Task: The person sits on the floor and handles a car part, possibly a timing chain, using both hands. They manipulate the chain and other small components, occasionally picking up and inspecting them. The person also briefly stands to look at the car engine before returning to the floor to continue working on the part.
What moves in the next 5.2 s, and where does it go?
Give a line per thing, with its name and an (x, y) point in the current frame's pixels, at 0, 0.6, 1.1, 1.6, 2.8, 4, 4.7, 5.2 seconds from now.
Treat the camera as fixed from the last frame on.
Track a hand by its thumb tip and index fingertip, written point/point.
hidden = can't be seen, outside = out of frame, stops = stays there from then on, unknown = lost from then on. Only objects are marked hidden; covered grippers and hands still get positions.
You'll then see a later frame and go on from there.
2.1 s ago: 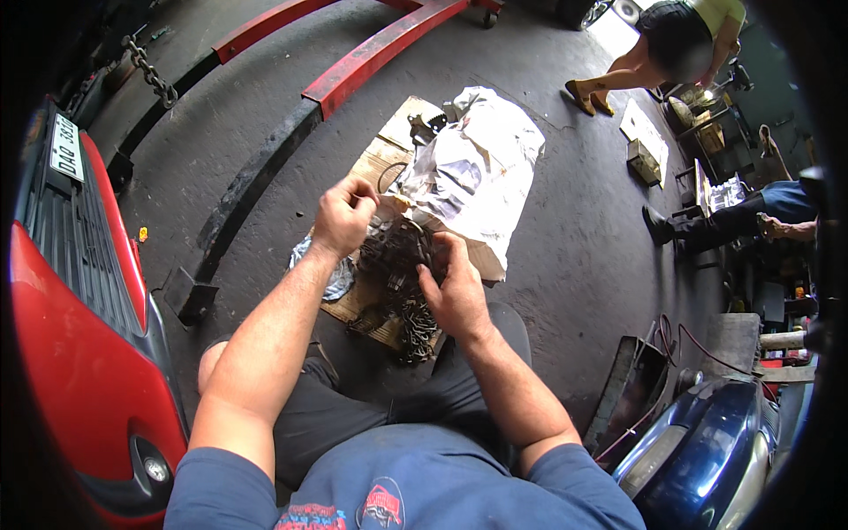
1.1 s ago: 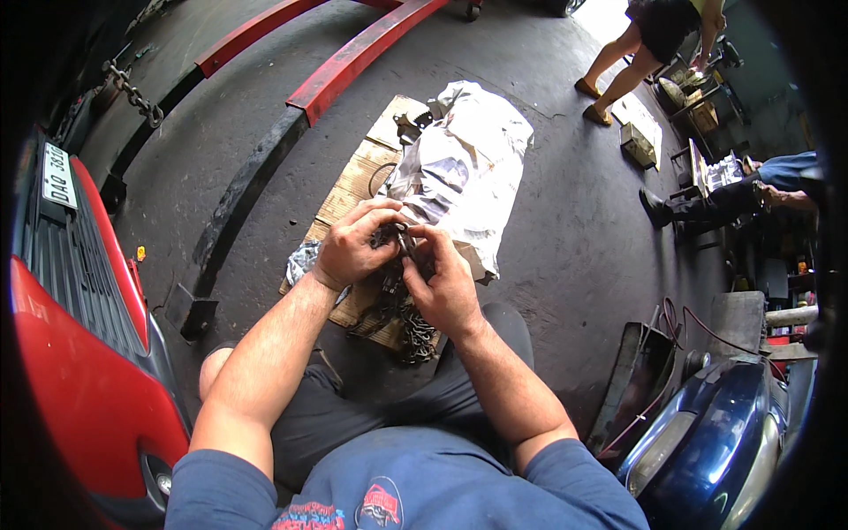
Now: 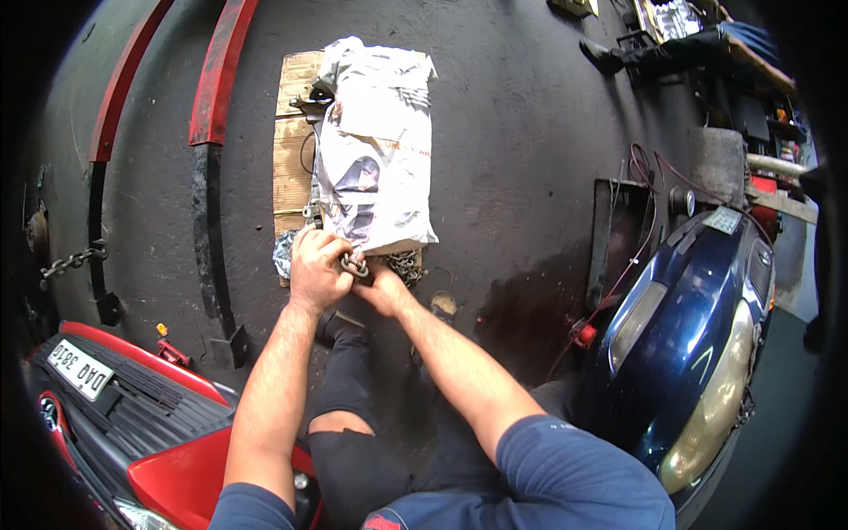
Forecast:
heavy steel link chain: (355, 265) (400, 276) (454, 253) (495, 253) (445, 209) (423, 175) (402, 124) (409, 113)
left hand: (357, 257)/(347, 254) (355, 266)/(354, 249) (353, 275)/(347, 256) (466, 249)/(441, 243) (406, 217)/(399, 205) (418, 182)/(397, 194) (424, 117)/(414, 127) (411, 112)/(399, 130)
right hand: (353, 287)/(356, 264) (444, 319)/(459, 322) (538, 251)/(541, 241) (557, 240)/(557, 240) (495, 199)/(497, 209) (458, 172)/(453, 170) (413, 145)/(411, 137) (421, 131)/(417, 129)

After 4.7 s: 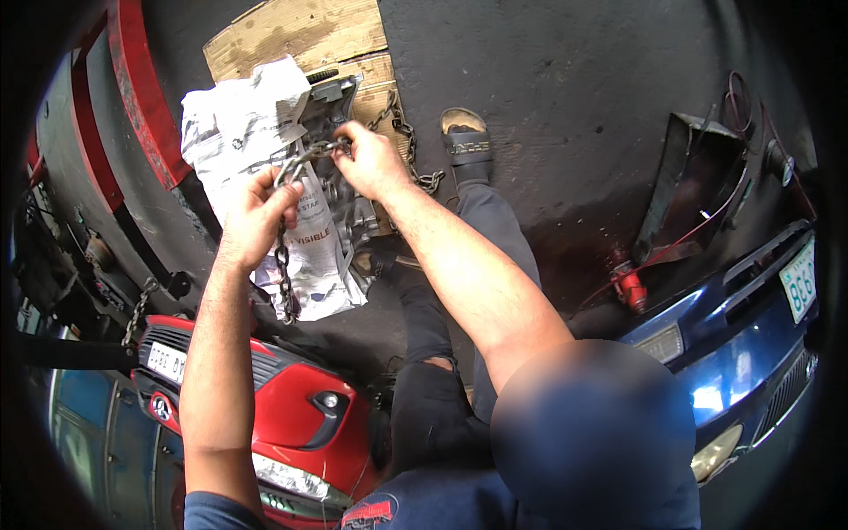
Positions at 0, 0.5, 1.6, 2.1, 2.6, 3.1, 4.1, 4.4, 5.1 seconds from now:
heavy steel link chain: (305, 156) (307, 138) (296, 151) (286, 195) (294, 198) (294, 163) (301, 157) (300, 164) (307, 172)
left hand: (303, 179)/(300, 189) (297, 156)/(296, 182) (286, 154)/(292, 184) (280, 232)/(273, 248) (265, 229)/(274, 248) (285, 180)/(289, 199) (295, 177)/(295, 187) (291, 187)/(292, 187) (301, 203)/(298, 179)
right hand: (338, 160)/(342, 135) (343, 138)/(341, 130) (316, 139)/(319, 132) (313, 134)/(321, 133) (325, 132)/(330, 130) (325, 128)/(333, 126) (319, 118)/(333, 136) (322, 119)/(334, 131) (325, 112)/(339, 133)

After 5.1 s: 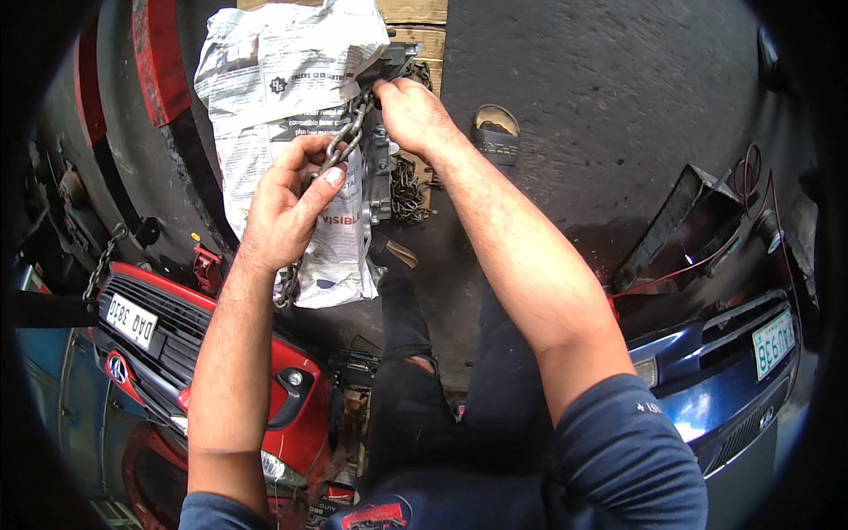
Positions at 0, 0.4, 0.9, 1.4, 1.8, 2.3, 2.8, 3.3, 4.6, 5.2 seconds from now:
heavy steel link chain: (344, 139) (352, 144) (353, 140) (354, 138) (352, 138) (351, 137) (352, 134) (352, 133) (351, 193) (359, 268)
left hand: (340, 177)/(335, 146) (347, 187)/(344, 150) (348, 189)/(346, 153) (342, 189)/(342, 154) (344, 184)/(342, 149) (341, 184)/(343, 150) (339, 183)/(341, 150) (339, 181)/(341, 148) (364, 240)/(346, 219) (349, 315)/(333, 294)
right hand: (379, 74)/(382, 102) (374, 73)/(381, 102) (374, 82)/(374, 115) (378, 79)/(377, 109) (374, 81)/(379, 113) (373, 78)/(377, 113) (370, 82)/(375, 117) (374, 73)/(371, 110) (604, 278)/(610, 280) (373, 241)/(374, 207)

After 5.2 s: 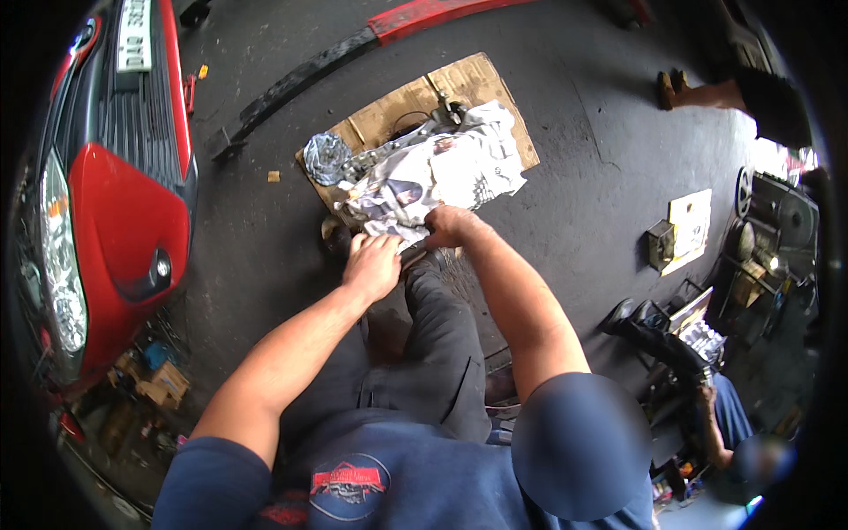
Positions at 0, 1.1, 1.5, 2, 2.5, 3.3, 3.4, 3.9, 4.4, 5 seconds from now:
heavy steel link chain: (413, 244) (415, 204) (425, 208) (444, 236) (455, 240) (427, 212) (430, 215) (430, 216) (416, 210) (404, 214)
engine block covered with white sheet: (427, 170) (427, 170) (433, 199) (432, 224) (423, 237) (420, 220) (419, 221) (425, 212) (429, 206) (433, 184)
left hand: (395, 259)/(397, 242) (351, 312)/(343, 315) (338, 403)/(339, 406) (375, 429)/(379, 430) (347, 421)/(351, 417) (325, 440)/(332, 437) (322, 425)/(329, 423) (331, 411)/(337, 405) (340, 472)/(347, 469) (362, 485)/(367, 483)
right hand: (428, 240)/(432, 228) (433, 228)/(449, 221) (438, 239)/(456, 241) (454, 281)/(474, 278) (453, 297)/(479, 294) (443, 270)/(461, 266) (442, 276)/(463, 274) (440, 277)/(462, 273) (445, 249)/(464, 244) (429, 242)/(446, 232)

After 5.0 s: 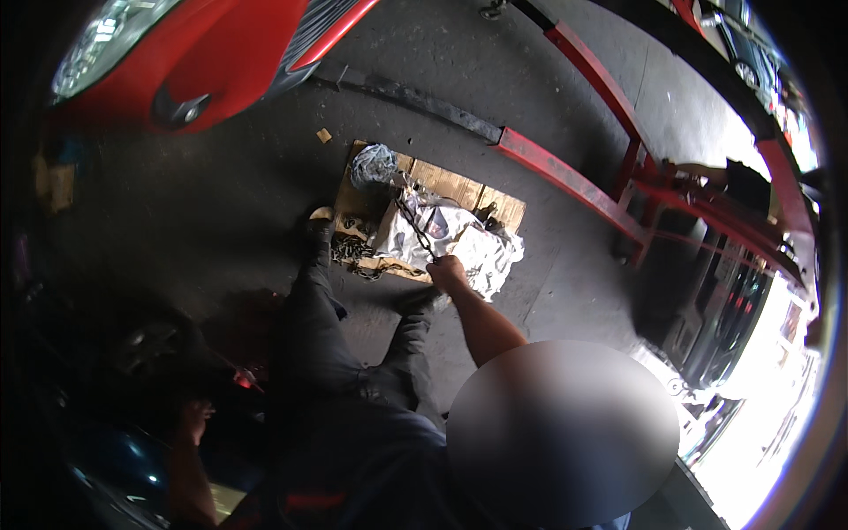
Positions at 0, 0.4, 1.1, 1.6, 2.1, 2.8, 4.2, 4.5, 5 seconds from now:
heavy steel link chain: (421, 238) (405, 272) (406, 239) (399, 242) (410, 259) (430, 235) stops
crumpled blue-white rag: (374, 166) (374, 166) (374, 166) (374, 166) (380, 160) (357, 149) (173, 54) hidden hidden
left hand: (205, 402)/(208, 403) (203, 336)/(208, 334) (234, 233)/(230, 239) (321, 175)/(314, 171) (369, 159)/(365, 154) (364, 156)/(367, 154) (177, 53)/(219, 54) unknown
right hand: (428, 266)/(436, 269) (418, 296)/(423, 293) (409, 263)/(412, 262) (415, 256)/(423, 254) (422, 267)/(431, 267) (392, 145)/(355, 133) (186, 245)/(199, 227) (248, 264)/(247, 268) (224, 296)/(228, 298)

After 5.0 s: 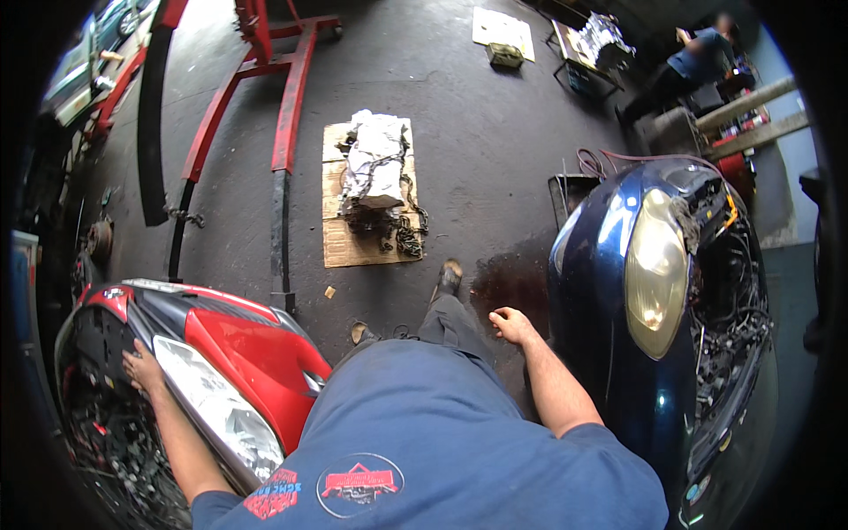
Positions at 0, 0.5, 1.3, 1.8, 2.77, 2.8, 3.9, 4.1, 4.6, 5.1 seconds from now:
heavy steel link chain: (380, 163) (380, 163) (380, 163) (380, 163) (388, 192) (386, 192) (369, 177) (366, 184) (383, 198) (389, 182)
left hand: (140, 339)/(126, 351) (391, 200)/(387, 211) (400, 292)/(395, 296) (392, 278)/(391, 282) (415, 294)/(422, 297) (428, 301)/(434, 304) (455, 376)/(464, 374) (444, 367)/(452, 366) (372, 210)/(359, 208) (388, 193)/(380, 196)
right hand: (487, 315)/(492, 315) (477, 235)/(481, 233) (410, 254)/(407, 248) (398, 182)/(392, 167) (401, 183)/(406, 177) (401, 180)/(404, 176) (390, 161)/(392, 163) (379, 175)/(384, 172) (396, 186)/(399, 186) (408, 178)/(405, 180)

